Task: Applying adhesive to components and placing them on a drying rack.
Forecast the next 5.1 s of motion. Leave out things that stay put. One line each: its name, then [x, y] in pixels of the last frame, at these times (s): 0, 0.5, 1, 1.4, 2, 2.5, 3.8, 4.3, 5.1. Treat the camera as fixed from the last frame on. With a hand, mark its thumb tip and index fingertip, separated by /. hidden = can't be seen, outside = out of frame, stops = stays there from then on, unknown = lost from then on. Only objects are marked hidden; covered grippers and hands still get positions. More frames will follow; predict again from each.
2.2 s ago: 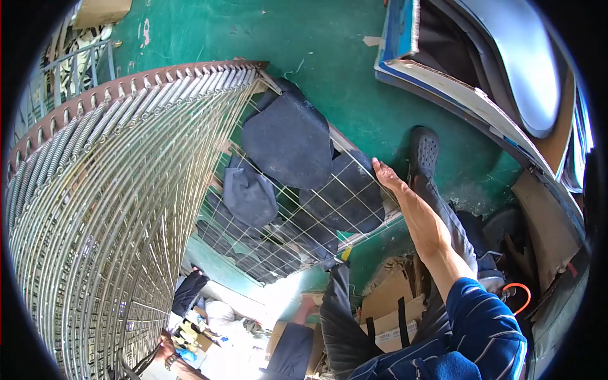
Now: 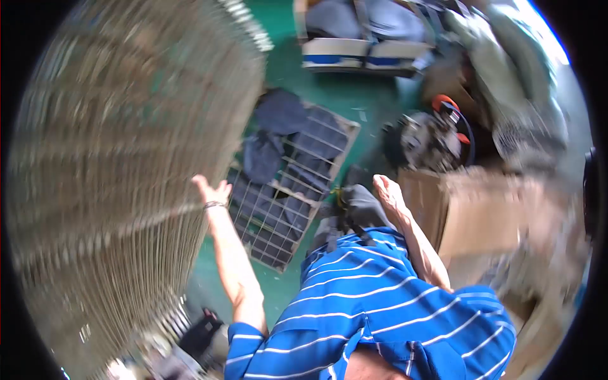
black saddle-shaped fabric piece: hidden hidden hidden hidden hidden [452, 338] [455, 339] [469, 334] [373, 250]
left hand: [185, 188]/[197, 192] [132, 280]/[146, 293] [132, 277]/[143, 291] [128, 273]/[141, 289] [129, 273]/[141, 291] [194, 219]/[182, 221] [323, 247]/[320, 237] [369, 255]/[367, 245] [366, 267]/[366, 260]
right hand: [373, 177]/[373, 179] outside outside outside [349, 137]/[350, 132] [392, 264]/[388, 262] [437, 324]/[436, 327] [473, 324]/[473, 322] [392, 275]/[395, 271]

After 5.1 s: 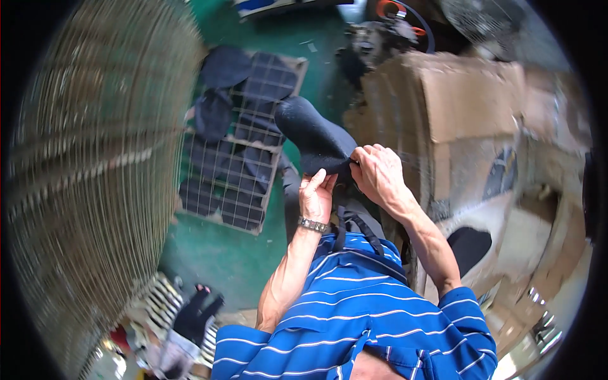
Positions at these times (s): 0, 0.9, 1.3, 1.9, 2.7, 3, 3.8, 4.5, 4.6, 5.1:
black saddle-shaped fabric piece: [315, 138] [202, 161] [207, 153] stops
black saddle-shaped fabric piece: [468, 249] [468, 249] [468, 249] [468, 249] [468, 249] [468, 249] [470, 255] [492, 211] [481, 198] [318, 169]
left hand: [321, 171]/[319, 163] [196, 179]/[191, 173] [215, 180]/[216, 180] [225, 154]/[233, 137] [376, 173]/[380, 148] [387, 204]/[398, 181] [306, 181]/[303, 171] [455, 217]/[452, 220] [456, 207]/[455, 215] [323, 181]/[320, 179]
right hand: [357, 167]/[359, 162] [307, 160]/[308, 157] [316, 169]/[317, 167] [341, 182]/[343, 178] [390, 200]/[392, 195] [402, 216]/[403, 213] [452, 250]/[453, 252] [501, 212]/[501, 210] [494, 203]/[495, 199] [351, 184]/[351, 176]

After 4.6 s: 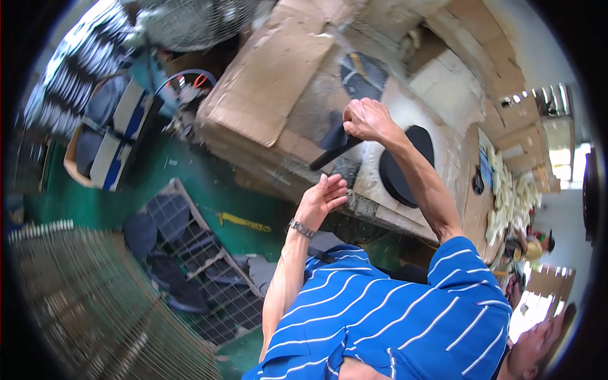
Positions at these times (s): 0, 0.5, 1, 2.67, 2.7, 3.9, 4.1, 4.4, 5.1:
black saddle-shaped fabric piece: [336, 141] [214, 262] [217, 323] [216, 333] stops
black saddle-shaped fabric piece: [404, 167] [404, 167] [404, 167] [404, 167] [404, 167] [404, 167] [412, 163] [425, 145] [223, 254]
left hand: [322, 176]/[337, 177] [226, 268]/[226, 267] [230, 330]/[224, 329] [224, 318]/[232, 317] [223, 312]/[228, 313] [226, 247]/[223, 243] [249, 226]/[245, 222] [299, 192]/[299, 189] [231, 262]/[224, 253]
right hand: [352, 127]/[352, 122] [232, 258]/[230, 251] [219, 299]/[218, 295] [235, 262]/[234, 261] [236, 264]/[235, 262] [395, 174]/[402, 175] [405, 176]/[408, 176] [415, 132]/[416, 132] [243, 258]/[238, 251]

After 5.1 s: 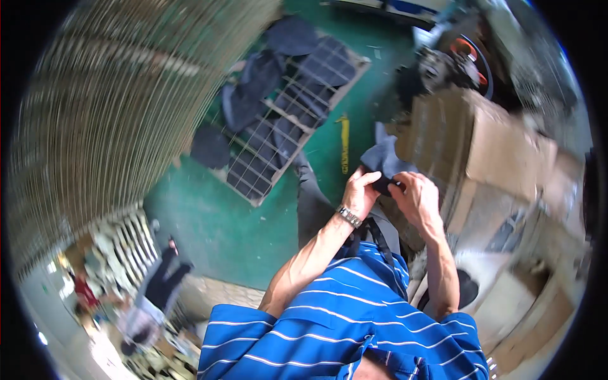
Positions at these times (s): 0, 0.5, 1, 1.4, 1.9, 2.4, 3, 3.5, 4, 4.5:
black saddle-shaped fabric piece: [385, 161] [245, 181] [219, 186] [229, 188] [236, 176] [247, 175] stops
black saddle-shaped fabric piece: [463, 289] [463, 289] [463, 289] [463, 289] [463, 289] [463, 289] [463, 289] [463, 289] [458, 297] [475, 299]
left hand: [378, 173]/[379, 159] [247, 188]/[239, 181] [214, 204]/[208, 198] [221, 204]/[216, 203] [245, 193]/[241, 195] [262, 183]/[258, 184] [281, 177]/[274, 174] [322, 155]/[319, 147] [370, 169]/[370, 160] [396, 189]/[396, 181]
right hand: [395, 189]/[399, 180] [261, 181]/[260, 172] [234, 161]/[239, 167] [229, 163]/[231, 152] [239, 160]/[240, 158] [311, 160]/[314, 158] [372, 188]/[373, 184] [449, 289]/[448, 295] [446, 295]/[447, 296] [486, 301]/[486, 302]

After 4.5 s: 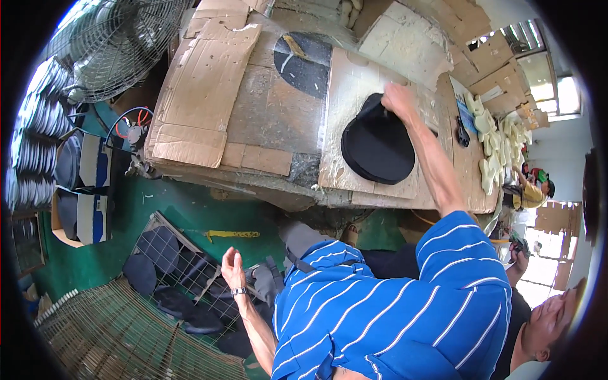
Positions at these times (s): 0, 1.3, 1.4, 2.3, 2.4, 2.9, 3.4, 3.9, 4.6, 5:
black saddle-shaped fabric piece: [382, 116] [214, 319] [217, 313] [227, 300] stops
black saddle-shaped fabric piece: [378, 154] [378, 154] [378, 154] [378, 154] [378, 154] [378, 154] [378, 154] [378, 154] [367, 92] [205, 246]
left hand: [237, 251]/[233, 246] [229, 320]/[227, 320] [233, 317]/[231, 317] [254, 297]/[255, 304] [255, 299]/[255, 305] [223, 312]/[222, 311] [219, 295]/[216, 295] [227, 278]/[223, 277] [253, 225]/[254, 218] [212, 251]/[212, 238]
right hand: [386, 98]/[388, 97] [216, 313]/[213, 309] [219, 310]/[216, 306] [213, 295]/[212, 295] [210, 299]/[209, 299] [280, 193]/[294, 174] [282, 210]/[290, 203] [359, 174]/[367, 174] [354, 91]/[356, 90] [215, 236]/[215, 226]

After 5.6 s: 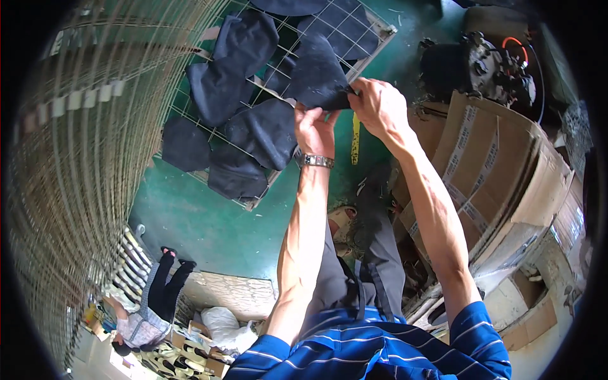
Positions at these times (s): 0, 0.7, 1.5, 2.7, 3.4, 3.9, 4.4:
black saddle-shaped fabric piece: [318, 76] [307, 83] stops
black saddle-shaped fabric piece: [457, 304] [457, 304] [457, 304] [457, 304] [498, 314] [520, 257] [464, 122]
left hand: [320, 110]/[311, 92] [324, 121]/[314, 122] [324, 158]/[322, 152] [387, 190]/[385, 177] [493, 306]/[485, 303] [527, 265]/[528, 258] [468, 124]/[461, 110]
right hand: [356, 97]/[358, 93] [369, 160]/[371, 154] [397, 225]/[395, 216] [455, 308]/[451, 310] [506, 311]/[504, 310] [534, 284]/[532, 284] [499, 153]/[496, 156]

